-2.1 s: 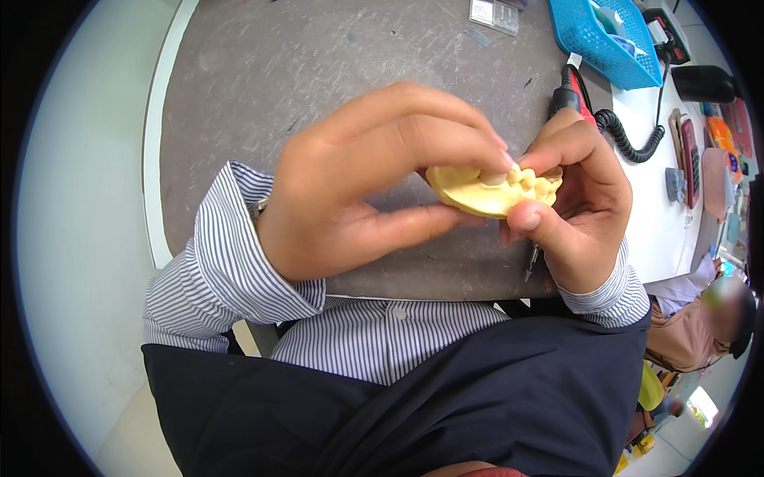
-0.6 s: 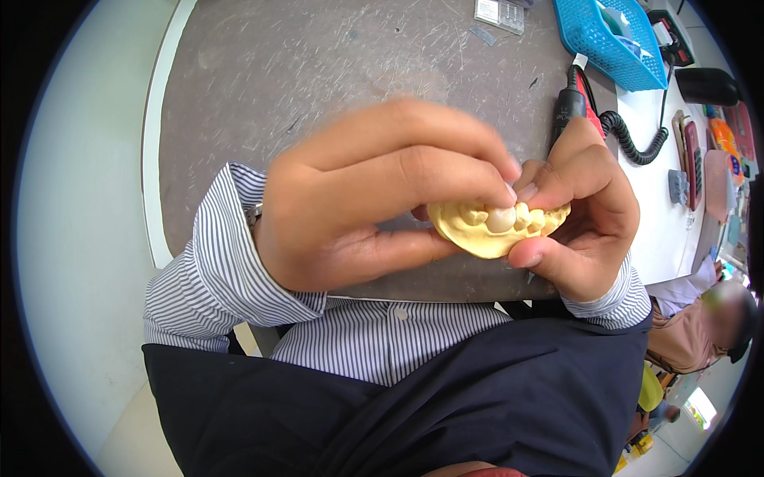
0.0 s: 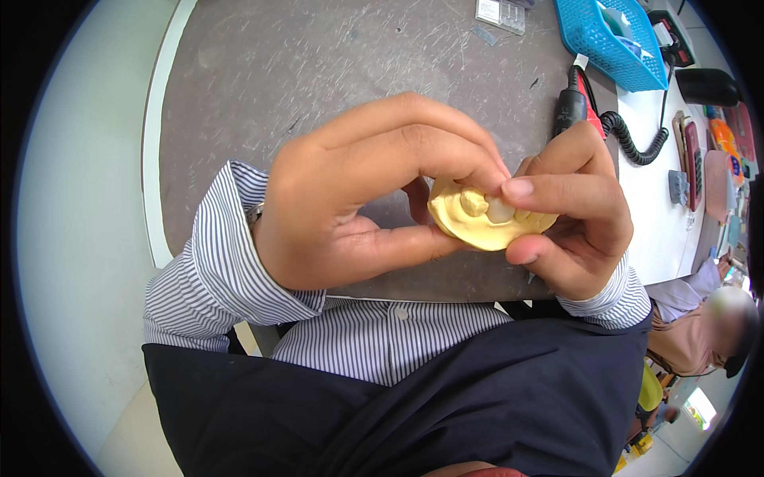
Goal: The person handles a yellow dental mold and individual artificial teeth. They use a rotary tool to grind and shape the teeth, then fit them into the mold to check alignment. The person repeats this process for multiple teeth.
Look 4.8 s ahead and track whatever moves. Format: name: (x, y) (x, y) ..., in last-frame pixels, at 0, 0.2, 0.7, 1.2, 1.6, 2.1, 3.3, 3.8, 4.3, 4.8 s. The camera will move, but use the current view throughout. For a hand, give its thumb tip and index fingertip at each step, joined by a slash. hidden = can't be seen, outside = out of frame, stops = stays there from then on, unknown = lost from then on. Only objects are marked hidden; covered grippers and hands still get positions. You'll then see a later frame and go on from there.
yellow dental mold: (489, 223) (491, 221) (469, 225) (466, 225) (471, 224) (475, 224) (478, 224) (480, 223) (483, 223) (467, 221)
ivory artificial tooth: (500, 211) (500, 207) (484, 213) (480, 212) (479, 210) (483, 208) (489, 214) (490, 214) (490, 214) hidden
left hand: (465, 242)/(487, 183) (466, 239)/(486, 175) (442, 244)/(469, 182) (444, 246)/(465, 182) (454, 246)/(470, 181) (459, 245)/(475, 171) (457, 244)/(478, 186) (452, 242)/(477, 189) (450, 242)/(478, 185) (449, 234)/(481, 186)
right hand: (502, 272)/(522, 185) (508, 275)/(512, 191) (488, 270)/(486, 191) (482, 267)/(484, 195) (489, 271)/(489, 202) (489, 264)/(496, 205) (494, 262)/(504, 197) (490, 259)/(497, 194) (494, 258)/(504, 188) (481, 257)/(489, 204)

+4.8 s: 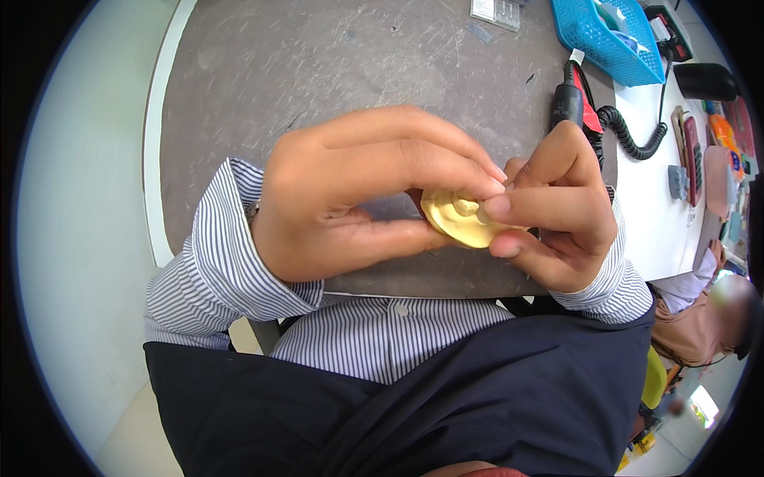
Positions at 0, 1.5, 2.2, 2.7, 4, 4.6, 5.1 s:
yellow dental mold: (472, 218) (438, 102) (413, 97) stops
ivory artificial tooth: hidden (528, 195) (524, 195) (503, 196) (476, 184) (498, 206) (497, 218)
left hand: (454, 231)/(485, 185) (422, 139)/(431, 84) (399, 122)/(409, 70) (471, 172)/(489, 190) (456, 214)/(472, 166) (468, 166)/(484, 207) (470, 202)/(491, 218)
right hand: (485, 254)/(493, 202) (568, 115)/(549, 81) (545, 211)/(549, 188) (518, 210)/(521, 175) (509, 204)/(511, 154) (490, 239)/(500, 186) (496, 246)/(497, 192)

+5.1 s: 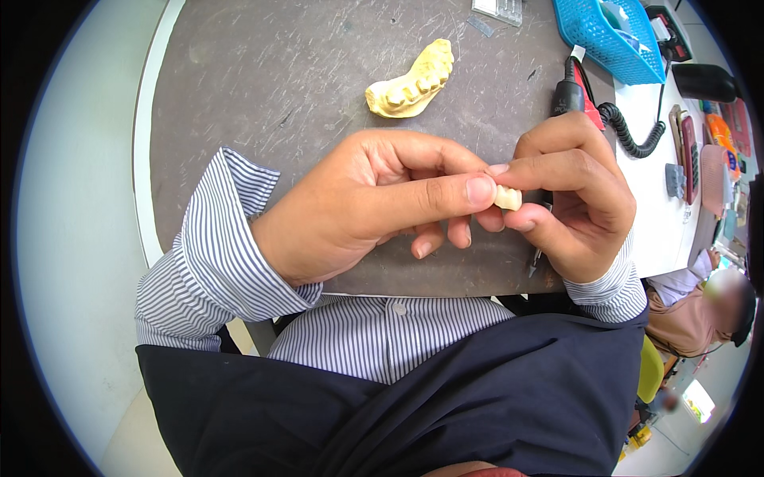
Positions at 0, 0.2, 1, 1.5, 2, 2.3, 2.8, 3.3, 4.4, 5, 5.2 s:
ivory artificial tooth: (507, 198) (511, 202) (502, 167) (497, 185) (492, 208) (512, 192) (504, 182) (501, 177) (516, 203) stops
black and silver rotary tool: (552, 181) (552, 181) (556, 165) (680, 201) (681, 212) (656, 191) (632, 229) (623, 227) (631, 250) stops
left hand: (481, 180)/(499, 199) (480, 200)/(499, 205) (488, 181)/(506, 135) (470, 210)/(496, 147) (454, 240)/(495, 180) (478, 230)/(516, 166) (481, 207)/(507, 157) (477, 200)/(501, 151) (497, 221)/(517, 175) stops
right hand: (505, 227)/(505, 173) (515, 219)/(502, 169) (536, 155)/(581, 166) (717, 227)/(696, 126) (693, 269)/(703, 225) (628, 231)/(643, 185) (572, 237)/(613, 212) (550, 231)/(595, 210) (559, 251)/(604, 230) stops

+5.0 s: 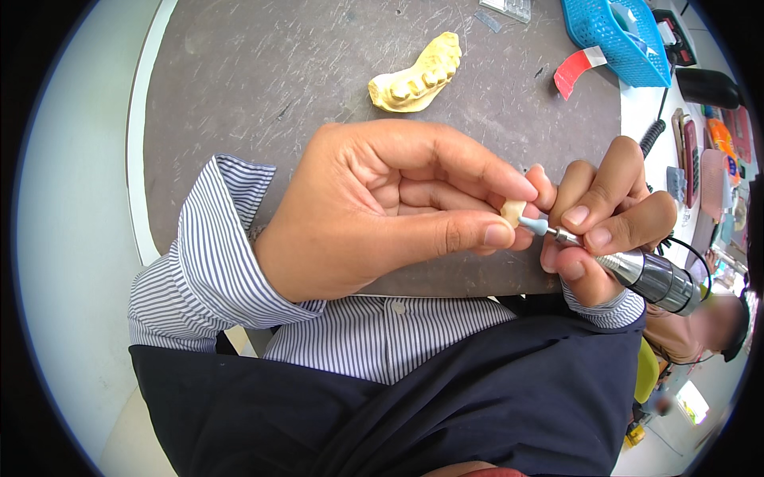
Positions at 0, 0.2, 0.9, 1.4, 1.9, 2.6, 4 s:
black and silver rotary tool: (629, 266) (631, 263) (632, 257) (636, 249) (634, 244) (634, 253) (629, 249)
right hand: (555, 265)/(604, 246) (558, 263)/(604, 242) (560, 259)/(606, 237) (566, 255)/(610, 227) (565, 251)/(605, 226) (563, 260)/(606, 234) (556, 265)/(603, 236)

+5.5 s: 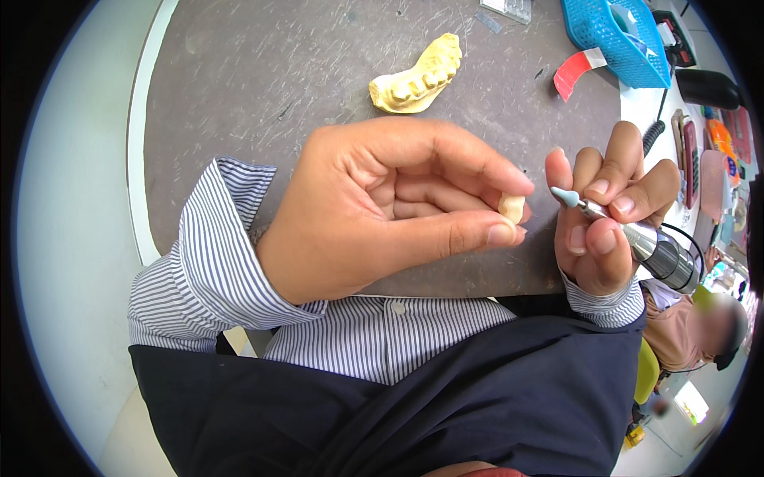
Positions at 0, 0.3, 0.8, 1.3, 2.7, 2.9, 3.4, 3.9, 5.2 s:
ivory artificial tooth: (511, 207) (507, 202) (506, 192) (505, 181) (511, 201) (507, 199) (507, 193) (495, 176) (508, 226)
black and silver rotary tool: (640, 241) (640, 253) (641, 256) (644, 254) (632, 251) (633, 244) (649, 227) (599, 188) (622, 280)
left hand: (484, 228)/(510, 176) (483, 226)/(514, 167) (493, 183)/(508, 194) (494, 191)/(518, 163) (493, 223)/(519, 178) (493, 228)/(515, 171) (493, 226)/(521, 164) (478, 211)/(511, 145) (482, 253)/(514, 207)
right hand: (592, 241)/(624, 217) (592, 255)/(626, 224) (592, 255)/(625, 225) (593, 256)/(625, 226) (575, 251)/(612, 224) (588, 245)/(611, 214) (603, 200)/(618, 188) (537, 172)/(557, 171) (536, 281)/(603, 256)

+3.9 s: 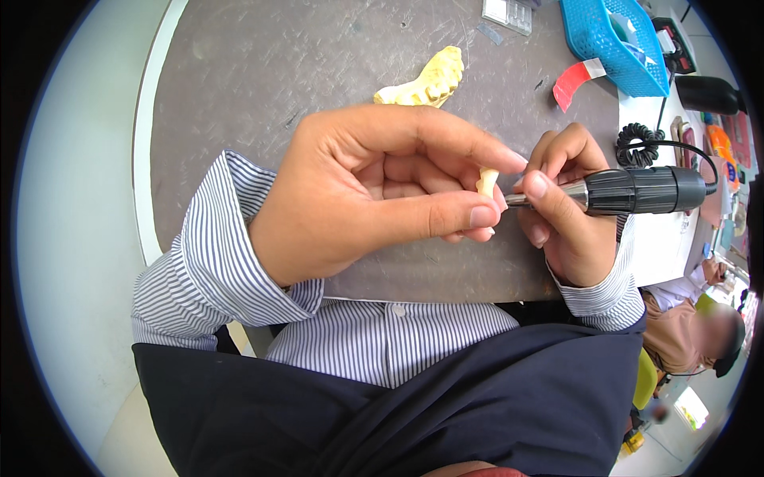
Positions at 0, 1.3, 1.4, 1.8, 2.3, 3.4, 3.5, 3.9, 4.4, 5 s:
ivory artificial tooth: (487, 182) (500, 230) (500, 229) (497, 235) (497, 234) (498, 232) (498, 232) (504, 236) (503, 230) (479, 193)
black and silver rotary tool: (591, 194) (612, 281) (612, 281) (612, 287) (612, 281) (618, 270) (618, 269) (620, 271) (641, 248) (581, 165)
left hand: (471, 216)/(503, 153) (475, 257)/(506, 212) (475, 258)/(505, 212) (472, 263)/(503, 216) (472, 263)/(503, 216) (473, 262)/(500, 215) (472, 263)/(499, 215) (480, 271)/(508, 219) (480, 260)/(513, 214) (465, 235)/(504, 177)
right hand: (529, 180)/(550, 178) (528, 284)/(593, 258) (528, 282)/(594, 256) (531, 291)/(590, 261) (529, 292)/(592, 256) (550, 291)/(598, 248) (551, 291)/(598, 248) (551, 295)/(603, 251) (605, 234)/(624, 207) (516, 176)/(552, 138)

